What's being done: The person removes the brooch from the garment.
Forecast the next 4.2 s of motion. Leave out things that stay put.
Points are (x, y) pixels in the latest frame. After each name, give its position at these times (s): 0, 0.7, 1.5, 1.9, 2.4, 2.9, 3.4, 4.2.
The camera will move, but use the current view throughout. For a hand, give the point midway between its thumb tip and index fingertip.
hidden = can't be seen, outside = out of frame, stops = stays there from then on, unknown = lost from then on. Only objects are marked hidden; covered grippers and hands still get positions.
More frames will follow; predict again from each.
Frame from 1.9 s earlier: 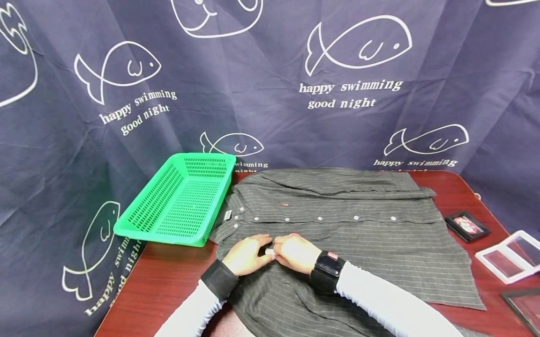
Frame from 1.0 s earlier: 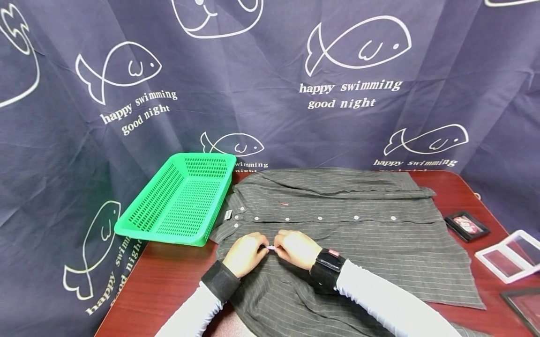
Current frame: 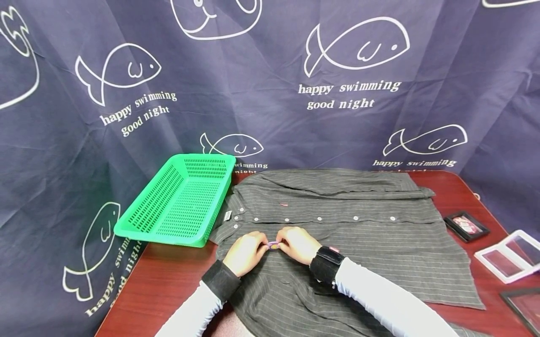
round purple brooch: (273, 244) (272, 245) (272, 246) (273, 247) (274, 250) (276, 250) (280, 248) (296, 228)
right hand: (283, 246) (283, 246) (284, 247) (285, 247) (286, 248) (287, 249) (291, 247) (308, 228)

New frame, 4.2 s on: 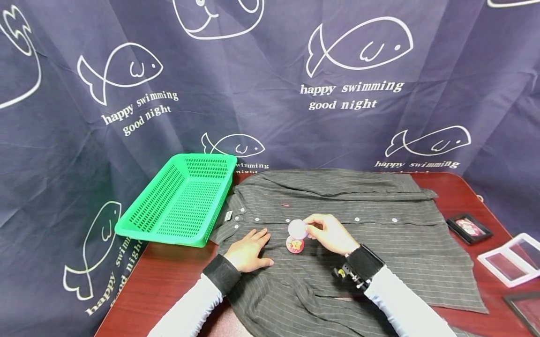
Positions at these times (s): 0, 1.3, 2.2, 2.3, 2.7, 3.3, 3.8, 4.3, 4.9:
round purple brooch: (297, 229) (313, 216) (317, 208) (317, 207) (318, 206) (314, 210) (308, 215) (305, 217) (304, 216)
left hand: (276, 250) (277, 245) (298, 223) (300, 222) (307, 218) (308, 217) (307, 219) (302, 218) (301, 218)
right hand: (309, 229) (324, 215) (330, 210) (331, 209) (332, 209) (328, 214) (321, 218) (318, 222) (324, 215)

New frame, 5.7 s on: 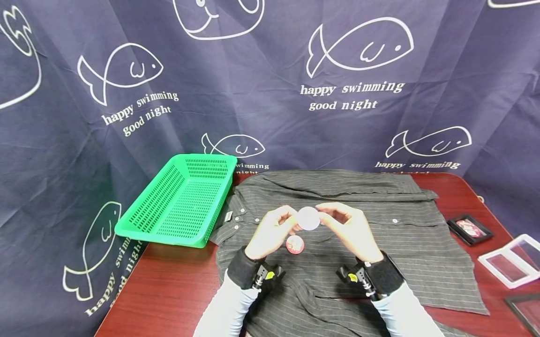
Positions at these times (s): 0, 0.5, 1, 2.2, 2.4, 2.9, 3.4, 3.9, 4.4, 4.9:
right hand: (323, 214) (317, 220) (316, 224) (315, 224) (315, 224) (315, 224) (316, 225) (317, 220) (323, 215) (321, 219)

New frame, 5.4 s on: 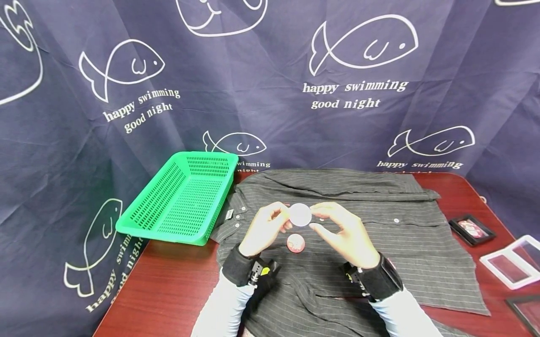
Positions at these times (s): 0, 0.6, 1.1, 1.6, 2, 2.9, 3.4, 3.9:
round purple brooch: (300, 214) (300, 216) (301, 216) (303, 216) (308, 211) (356, 204) (402, 213) (447, 226)
left hand: (297, 216) (298, 217) (298, 217) (299, 215) (298, 214) (291, 222) (291, 232) (293, 244)
right hand: (317, 221) (314, 221) (315, 222) (319, 221) (323, 215) (371, 211) (418, 221) (464, 236)

